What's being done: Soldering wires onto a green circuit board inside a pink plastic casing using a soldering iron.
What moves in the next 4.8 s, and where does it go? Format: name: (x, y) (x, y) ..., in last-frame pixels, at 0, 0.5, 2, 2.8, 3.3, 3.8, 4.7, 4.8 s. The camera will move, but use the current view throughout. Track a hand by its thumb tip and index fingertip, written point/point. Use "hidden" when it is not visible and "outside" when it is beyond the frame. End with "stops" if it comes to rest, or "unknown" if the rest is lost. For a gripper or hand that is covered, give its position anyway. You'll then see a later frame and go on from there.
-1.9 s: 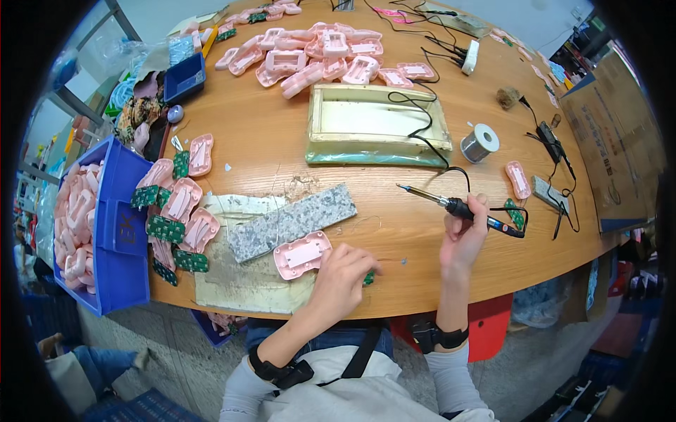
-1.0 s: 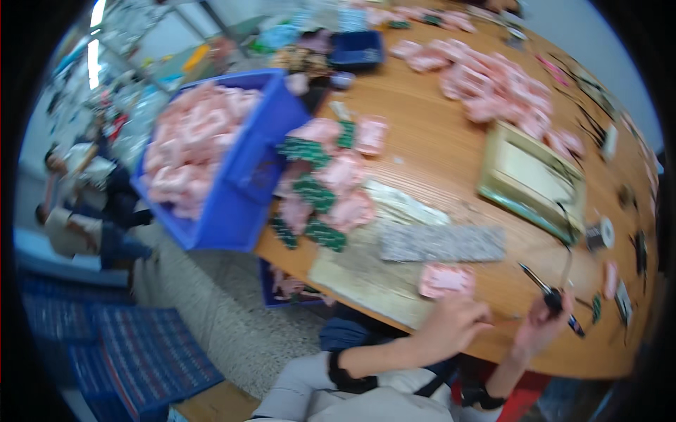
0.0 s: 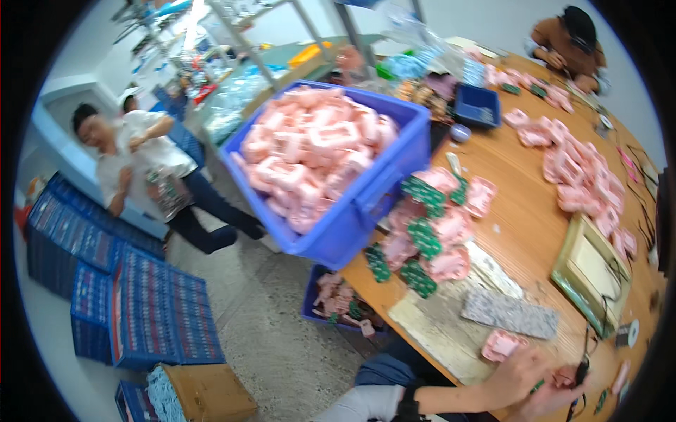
black soldering iron: (582, 371) (577, 370) (537, 389) stops
green circuit board with wires: (537, 386) (470, 360) (472, 359) stops
left hand: (543, 375)/(546, 367) (484, 352)/(482, 352) (485, 359)/(489, 354) stops
right hand: (590, 371)/(575, 376) (591, 367)/(583, 374) (546, 393)/(551, 395) (541, 391)/(543, 396) (537, 397)/(549, 396) (535, 393)/(546, 393) (539, 396)/(549, 398) (538, 397)/(549, 398)

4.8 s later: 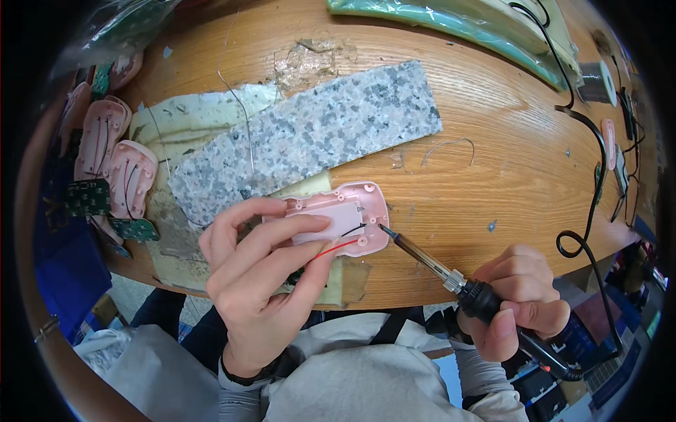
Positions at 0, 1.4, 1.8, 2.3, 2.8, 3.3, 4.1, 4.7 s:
black soldering iron: (478, 300) (496, 268) (491, 266) (485, 263) (491, 271) (495, 272) (527, 259) (565, 214)
pink plastic casing: (332, 220) hidden (356, 211) (357, 211) (357, 212) (357, 212) (382, 255) (204, 269)
green circuit board with wires: (295, 276) hidden (334, 273) (334, 273) (335, 276) (335, 278) (267, 264) (222, 279)
right hand: (484, 317)/(514, 303) (531, 272)/(541, 273) (508, 268)/(534, 262) (504, 262)/(530, 257) (513, 283)/(530, 280) (521, 283)/(535, 279) (554, 258)/(552, 267) (594, 213)/(582, 226)

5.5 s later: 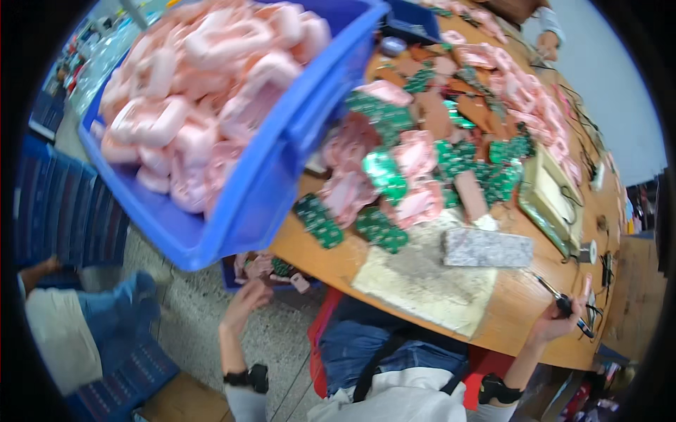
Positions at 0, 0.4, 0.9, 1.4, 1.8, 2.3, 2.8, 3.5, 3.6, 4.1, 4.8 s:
black soldering iron: (563, 305) (558, 306) (556, 303) (550, 304) (549, 305) (558, 303) (558, 303) (558, 300) (558, 300) (556, 303) (545, 277)
pink plastic casing: hidden (527, 117) (527, 117) (534, 114) (554, 82) (494, 294) stops
green circuit board with wires: hidden hidden hidden hidden hidden (525, 194) (525, 194) (525, 194) (525, 194) (525, 194) (469, 190)
left hand: (257, 288)/(261, 280) (484, 244)/(494, 217) (483, 144)/(487, 126) (537, 132)/(534, 123) (557, 70)/(553, 69) (481, 320)/(502, 278) (487, 245)/(497, 228) (495, 254)/(494, 245) (495, 253)/(497, 243) (498, 183)/(518, 179) (469, 182)/(459, 139)
right hand: (578, 298)/(576, 302) (571, 302)/(569, 309) (563, 301)/(562, 308) (556, 299)/(555, 308) (557, 303)/(556, 311) (570, 301)/(566, 311) (570, 299)/(567, 310) (571, 296)/(568, 306) (571, 296)/(568, 305) (568, 298)/(566, 307) (556, 270)/(554, 281)

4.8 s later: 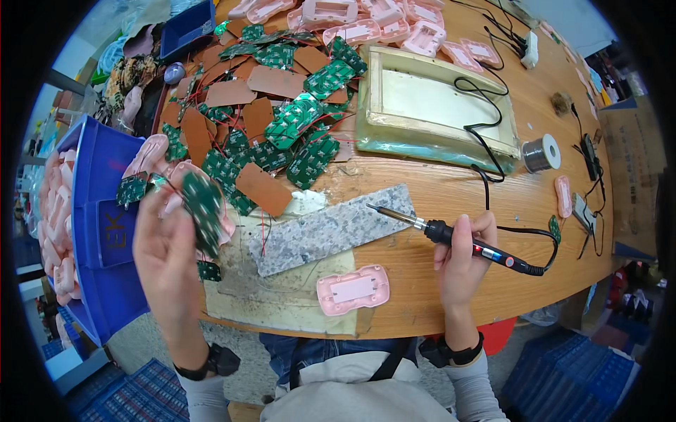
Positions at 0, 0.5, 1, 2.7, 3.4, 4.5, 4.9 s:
black soldering iron: (444, 233) (439, 227) (454, 227) (465, 244) (462, 244) (469, 289) (454, 307)
green circuit board with wires: (203, 214) (269, 289) (285, 301) (284, 296) (282, 315) (314, 301) (318, 309)
left hand: (182, 217)/(167, 177) (255, 289)/(249, 258) (285, 298)/(285, 274) (300, 303)/(294, 280) (279, 298)/(287, 293) (353, 310)/(356, 300) (349, 306)/(351, 300)
right hand: (458, 217)/(466, 232) (456, 206)/(461, 227) (474, 208)/(475, 230) (491, 227)/(486, 248) (488, 227)/(486, 246) (491, 271)/(495, 280) (474, 298)/(483, 298)

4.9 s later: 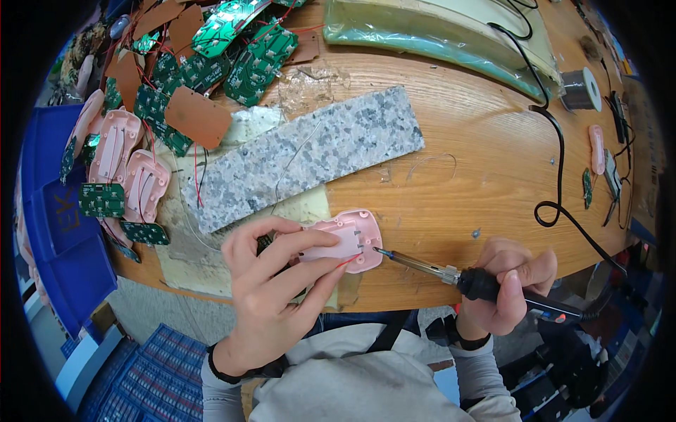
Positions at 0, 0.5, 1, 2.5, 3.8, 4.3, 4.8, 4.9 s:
black soldering iron: (478, 284) (469, 288) (462, 288) (463, 297) (465, 293) (462, 291) stops
green circuit board with wires: (286, 276) (298, 292) (298, 291) (297, 286) (306, 292) stops
right hand: (510, 275)/(520, 273) (499, 285)/(506, 283) (488, 291)/(502, 286) (482, 309)/(507, 293) (495, 302)/(505, 292) (489, 298)/(502, 291) (484, 301)/(500, 293) (485, 304)/(500, 294)

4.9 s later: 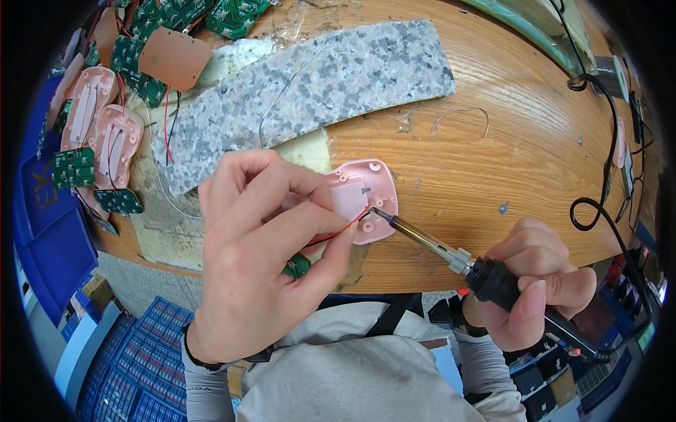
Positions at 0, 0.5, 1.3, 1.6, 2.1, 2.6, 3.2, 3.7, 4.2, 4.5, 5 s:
black soldering iron: (491, 281) (492, 283) (499, 286) (504, 287) (521, 282) (529, 266) (499, 244) (489, 257) (505, 253) (505, 248) (506, 246)
left hand: (322, 235)/(323, 229) (324, 234)/(325, 227) (322, 233)/(320, 227) (323, 231)/(321, 224) (318, 228)/(322, 211) (320, 220)/(322, 194) unknown
right hand: (525, 298)/(539, 286) (513, 295)/(547, 277) (532, 297)/(547, 288) (539, 298)/(551, 290) (563, 295)/(567, 278) (582, 274)/(585, 260) (549, 248)/(551, 249) (509, 266)/(546, 248) (553, 262)/(556, 258) (558, 260)/(556, 245) (560, 259)/(561, 233)

